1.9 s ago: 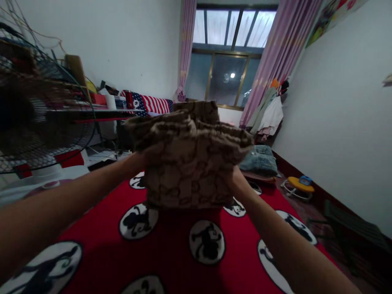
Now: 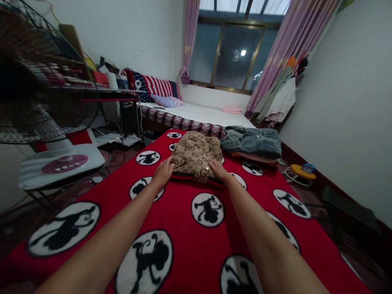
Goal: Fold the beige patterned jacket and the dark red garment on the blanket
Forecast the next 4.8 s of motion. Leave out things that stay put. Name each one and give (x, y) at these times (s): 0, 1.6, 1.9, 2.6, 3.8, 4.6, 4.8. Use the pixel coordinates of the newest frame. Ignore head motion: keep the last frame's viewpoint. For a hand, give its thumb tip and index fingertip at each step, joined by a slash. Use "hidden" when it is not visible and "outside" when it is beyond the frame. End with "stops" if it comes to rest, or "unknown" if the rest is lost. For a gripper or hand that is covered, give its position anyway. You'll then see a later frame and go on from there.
beige patterned jacket: (196, 158) (206, 167) (204, 168) (206, 172) (199, 169) stops
left hand: (174, 163)/(176, 156) (232, 212)/(234, 201) (240, 188)/(243, 184) (194, 153)/(185, 143) (178, 152)/(175, 140) (199, 153)/(196, 147) (199, 153)/(196, 146)

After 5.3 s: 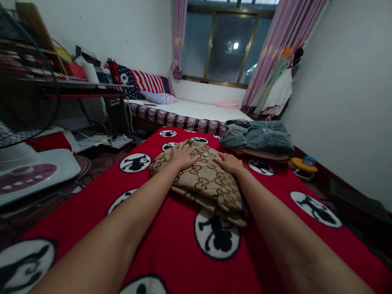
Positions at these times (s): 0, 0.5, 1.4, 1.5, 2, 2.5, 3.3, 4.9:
left hand: (200, 156)/(195, 147) (200, 158)/(195, 150) (166, 169)/(167, 162) (163, 161)/(164, 157) (155, 149)/(155, 144) (200, 167)/(193, 155) (229, 192)/(223, 185) (180, 157)/(163, 149)
right hand: (214, 158)/(218, 153) (212, 170)/(219, 158) unknown

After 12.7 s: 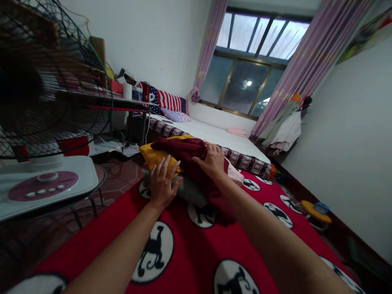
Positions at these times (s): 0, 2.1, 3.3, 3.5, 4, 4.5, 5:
dark red garment: (199, 163) (213, 258) (223, 263) (222, 266) (225, 279) (219, 272) (237, 290)
pale pink garment: (235, 174) (187, 133) (187, 156) (187, 156) (193, 155) (191, 151) (193, 156)
stack of yellow and grey folded clothes: (171, 170) (181, 172) (183, 185) (186, 185) (187, 177) (184, 170) (186, 177)
left hand: (181, 177)/(179, 161) (174, 176)/(173, 165) (183, 201)/(176, 174) (183, 204)/(184, 176) (175, 186)/(182, 172) (167, 178)/(173, 166) (180, 205)/(181, 180)
right hand: (195, 156)/(201, 145) (190, 140)/(193, 137) (254, 253)/(246, 241) (256, 255)/(248, 241) (258, 256)/(247, 243) (257, 256)/(247, 244) outside/(255, 254)

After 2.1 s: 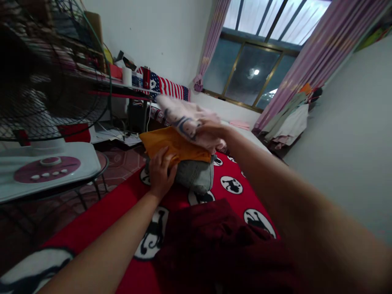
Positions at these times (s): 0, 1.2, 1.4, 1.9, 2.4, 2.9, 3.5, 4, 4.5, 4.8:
dark red garment: (211, 241) (220, 245) (220, 248) (222, 259) (217, 253) (234, 269) (276, 228) (287, 232) outside (244, 291)
pale pink garment: (190, 121) (188, 144) (188, 144) (195, 144) (194, 140) (196, 145) stops
stack of yellow and grey folded clothes: (183, 160) (186, 175) (190, 175) (190, 166) (187, 160) (190, 168) stops
left hand: (176, 164)/(175, 153) (184, 189)/(177, 162) (184, 191)/(185, 164) (176, 174)/(183, 161) (168, 166)/(174, 155) (181, 192)/(183, 169) (183, 185)/(179, 167) (199, 204)/(204, 194) (201, 203)/(202, 194) (201, 205)/(201, 200)
right hand: (192, 128)/(195, 125) (250, 239)/(244, 227) (253, 240)/(245, 228) (255, 241)/(244, 229) (254, 241)/(244, 230) (265, 278)/(252, 239) (309, 213)/(320, 207) (244, 243)/(249, 218) outside (271, 219)/(282, 212)

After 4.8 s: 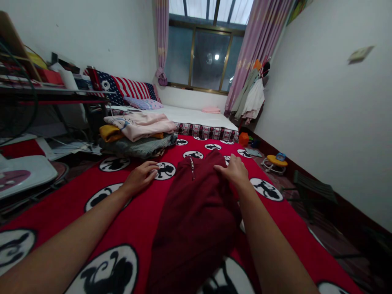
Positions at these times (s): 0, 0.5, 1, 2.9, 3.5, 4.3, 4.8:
dark red garment: (196, 216) (207, 195) (220, 170) (183, 173) (180, 182) (190, 179) (182, 218)
left hand: (158, 172)/(161, 170) (158, 172)/(160, 171) (158, 172)/(162, 167) (112, 136)/(128, 145) (103, 184)/(95, 187) (140, 205)/(154, 196) (120, 212)/(129, 212)

